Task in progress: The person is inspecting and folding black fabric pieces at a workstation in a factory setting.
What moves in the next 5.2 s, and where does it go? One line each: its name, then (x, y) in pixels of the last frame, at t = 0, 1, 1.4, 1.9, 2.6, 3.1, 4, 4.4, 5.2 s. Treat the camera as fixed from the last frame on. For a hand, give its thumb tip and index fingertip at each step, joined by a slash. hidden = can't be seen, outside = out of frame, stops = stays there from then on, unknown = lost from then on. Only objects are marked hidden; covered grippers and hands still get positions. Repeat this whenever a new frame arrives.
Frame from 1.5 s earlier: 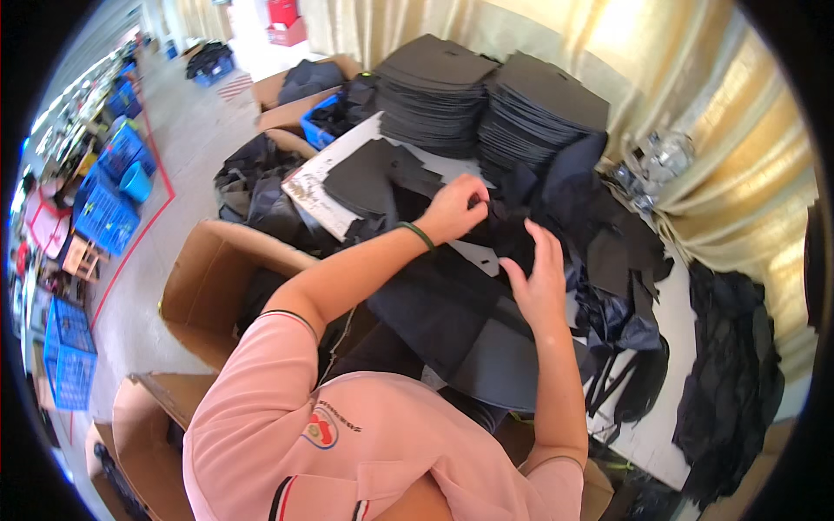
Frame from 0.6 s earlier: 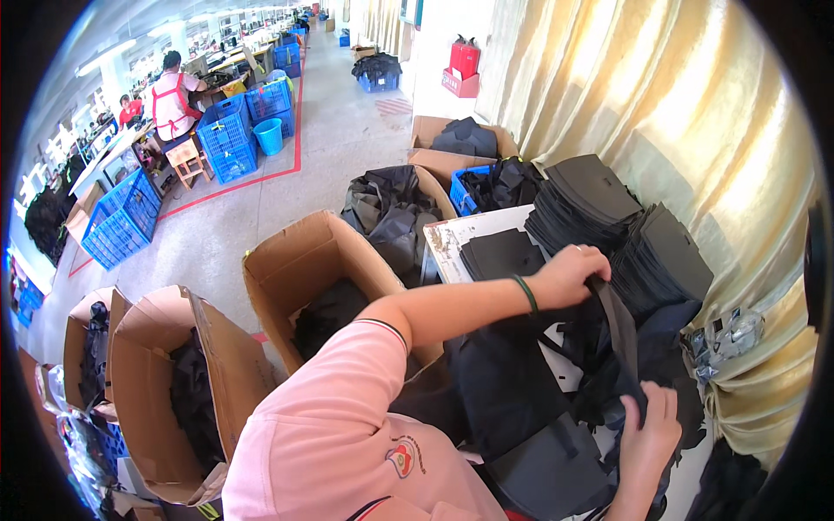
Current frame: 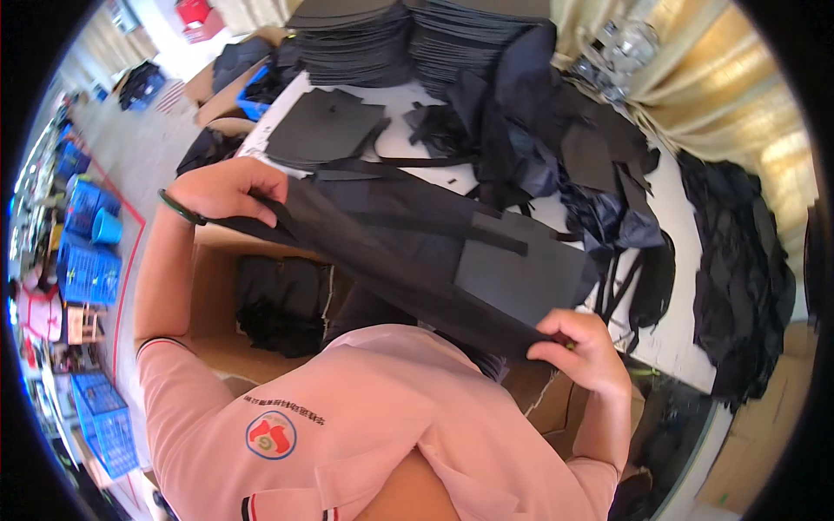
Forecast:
black fabric piece with strap: (397, 280) (441, 252) (429, 248) (415, 248) (406, 239) (417, 238) (506, 292) (382, 226) (411, 256)
dark gray slotted foam panel: (326, 126) (326, 126) (326, 126) (326, 126) (334, 125) (338, 85) (437, 244) (465, 273) (494, 283)
left hand: (271, 225)/(268, 208) (390, 202)/(388, 189) (315, 172)/(310, 170) (399, 178)/(394, 165) (327, 164)/(324, 138) (306, 122)/(310, 104) (442, 206)/(451, 195) (319, 141)/(317, 144) (502, 255)/(522, 240)
right hand: (527, 353)/(540, 339) (474, 316)/(484, 253) (475, 317)/(486, 253) (443, 222)/(456, 164) (437, 210)/(433, 206) (447, 188)/(448, 189) (477, 212)/(457, 206) (515, 250)/(509, 225) (533, 276)/(539, 225)

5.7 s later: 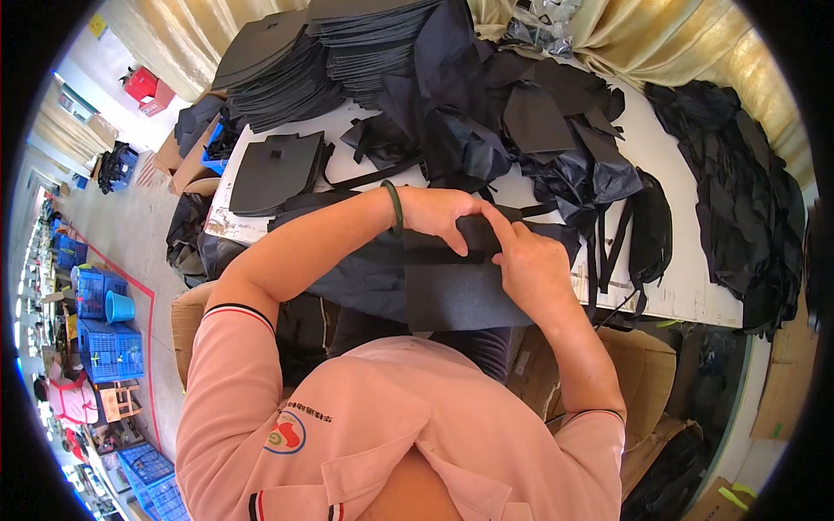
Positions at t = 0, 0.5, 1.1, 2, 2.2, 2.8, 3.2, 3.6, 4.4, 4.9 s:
black fabric piece with strap: (374, 276) (384, 257) (381, 246) (393, 273) (400, 268) (240, 346) (294, 371) (295, 345) hidden hidden
dark gray slotted foam panel: (467, 280) (487, 263) (502, 255) (504, 275) (505, 277) (274, 284) (299, 334) (299, 320) hidden hidden
stack of black fabric pieces with foam panels: hidden (422, 259) (426, 251) (438, 273) (441, 270) (255, 317) (299, 352) (297, 336) hidden hidden
black fabric piece with strap: (453, 104) (453, 104) (453, 104) (453, 104) (453, 104) hidden hidden hidden (457, 103) (421, 154)
left hand: (463, 254)/(499, 230) (426, 336)/(469, 312) (444, 321)/(487, 305) (362, 260)/(367, 211) (365, 266)/(368, 238) (259, 343)/(253, 337) (322, 373)/(320, 378) (370, 370)/(362, 377) (310, 230)/(318, 223) (390, 186)/(383, 170)
right hand: (503, 263)/(494, 212) (577, 246)/(585, 238) (576, 255)/(573, 241) (562, 277)/(574, 251) (565, 270)/(580, 243) (281, 275)/(272, 242) (292, 317)/(282, 282) (319, 326)/(312, 308) (466, 165)/(470, 159) (426, 291)/(431, 278)

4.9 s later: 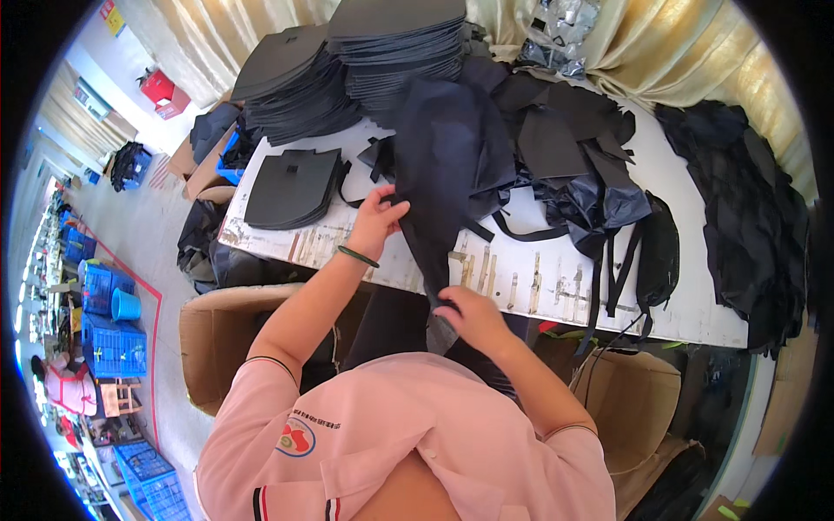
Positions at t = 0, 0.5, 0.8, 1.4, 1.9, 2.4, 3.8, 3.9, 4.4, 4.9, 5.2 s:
black fabric piece with strap: (437, 176) (471, 235) (446, 200) (431, 155) (491, 117) (487, 247) (442, 262) (436, 261) (442, 268) (428, 266) (424, 263)
left hand: (405, 207)/(399, 190) (402, 222)/(383, 165) (474, 278)/(462, 201) (387, 176)/(400, 130) (423, 221)/(432, 184) (348, 234)/(349, 228) (386, 226)/(378, 216) (384, 225)/(379, 213) (379, 222)/(381, 207) (318, 209)/(310, 216) (342, 194)/(331, 219)
right hand: (438, 311)/(443, 299) (516, 260)/(522, 222) (448, 152)/(421, 92) (456, 82)/(377, 30) outside (666, 198)/(666, 183) (538, 294)/(542, 275) (522, 287)/(523, 265) (543, 289)/(561, 259) (473, 314)/(484, 263) (472, 283)/(478, 241)

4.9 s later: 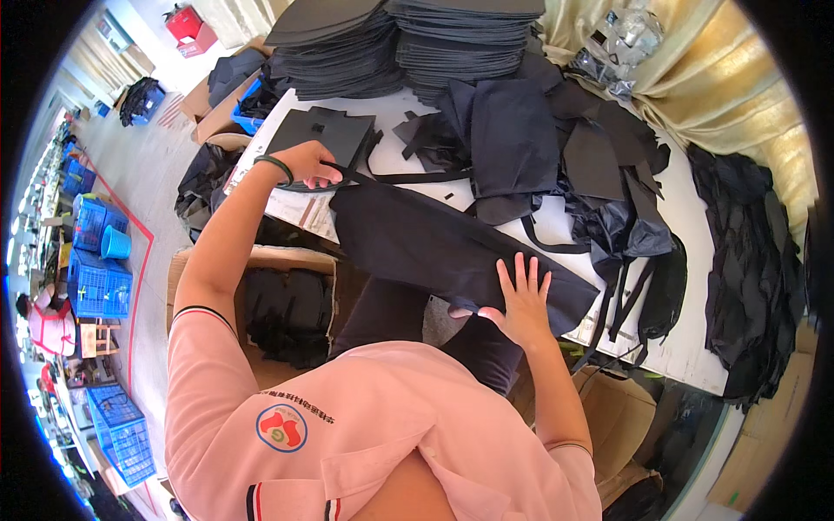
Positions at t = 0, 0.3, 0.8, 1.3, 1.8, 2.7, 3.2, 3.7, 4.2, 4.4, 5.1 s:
black fabric piece with strap: (443, 254) (426, 250) (397, 244) (409, 246) (460, 263) (541, 294) (421, 234) (440, 259) (479, 268) (484, 269) (444, 271)
dark gray slotted foam panel: (323, 138) (323, 138) (323, 138) (319, 145) (426, 169) (468, 255) (482, 269) (529, 290) (538, 288) stops
left hand: (341, 175)/(330, 182) (374, 166)/(356, 190) (333, 172)/(320, 141) (322, 177)/(321, 152) (372, 208)/(387, 184) (398, 296)/(429, 265) (461, 229)/(460, 221) (294, 155)/(290, 152) (512, 251)/(521, 245) (511, 263)/(524, 257) (533, 256)/(554, 237)
right hand: (482, 313)/(502, 263) (491, 283)/(504, 242) (449, 219)/(437, 212) (431, 222)/(429, 220) (462, 196)/(465, 196) (474, 230)/(474, 220) (490, 258)/(477, 233) (544, 280)/(544, 253) (541, 278)/(549, 244) (541, 277)/(551, 246) (542, 279)/(555, 251)

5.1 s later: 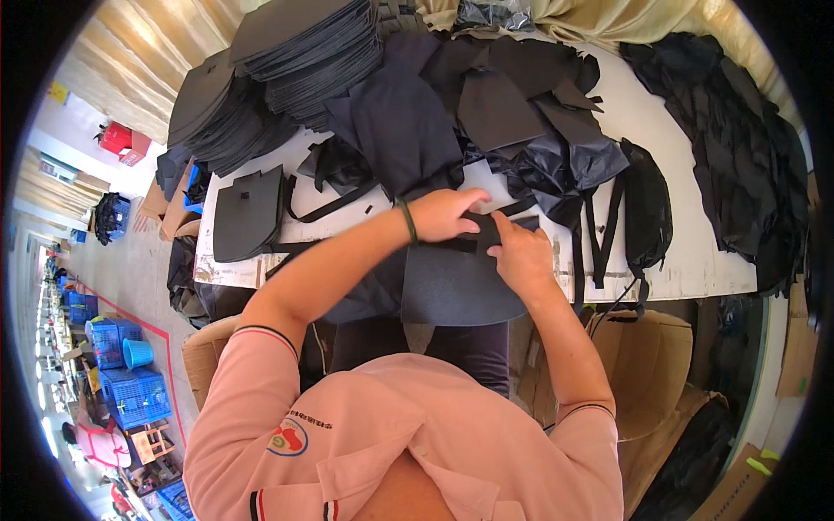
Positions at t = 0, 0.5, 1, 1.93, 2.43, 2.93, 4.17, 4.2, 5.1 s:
dark gray slotted foam panel: (463, 274) (437, 293) (437, 293) (437, 293) (437, 293) (437, 293) hidden hidden hidden
black fabric piece with strap: (404, 130) (391, 131) (347, 156) (355, 171) (375, 199) (359, 267) (385, 273) (374, 275) (354, 278)
left hand: (473, 233)/(488, 205) (442, 292)/(453, 255) (323, 197)/(316, 184) (381, 205)/(384, 188) (392, 209)/(387, 199) (270, 250)/(277, 228) (263, 256)/(261, 249) (261, 256)/(260, 247) (271, 243)/(260, 216)
right hand: (497, 251)/(499, 218) (424, 173)/(430, 160) (390, 201)/(387, 168) (425, 191)/(429, 170) (440, 203)/(434, 163) (482, 319)/(473, 312) unknown

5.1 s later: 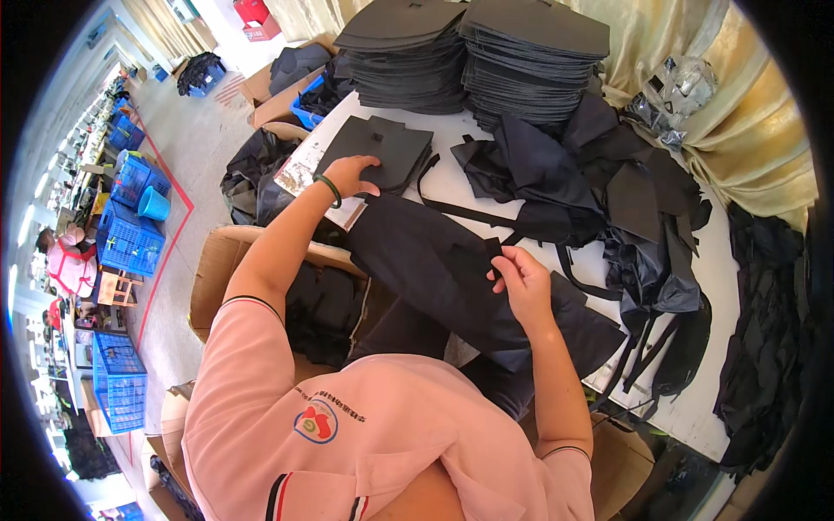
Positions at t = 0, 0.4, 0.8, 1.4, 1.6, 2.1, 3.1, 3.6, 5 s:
black fabric piece with strap: (456, 276) (468, 282) (498, 305) (571, 330) (534, 335) (437, 259) (454, 288) (453, 291) (437, 286)
dark gray slotted foam panel: (380, 152) (436, 139) (520, 242) (512, 282) (496, 293) (519, 303) (542, 329) (539, 329) (562, 324)
black fabric piece with strap: (547, 180) (547, 180) (547, 180) (547, 180) (547, 180) (547, 180) (547, 180) (547, 180) (520, 213)
left hand: (375, 193)/(377, 163) (386, 172)/(394, 149) (428, 254)/(473, 247) (439, 299)/(478, 257) (484, 264)/(498, 242) (463, 212)/(455, 206) (540, 303)/(555, 295) (535, 303)/(563, 295) (531, 211)/(530, 208)
right hand: (496, 259)/(492, 254) (506, 235)/(509, 235) (525, 244)/(529, 243) (514, 261)/(515, 252) (510, 264)/(505, 250) (548, 293)/(549, 267) (562, 320)/(579, 284) (562, 317)/(576, 285) (456, 292)/(464, 284)

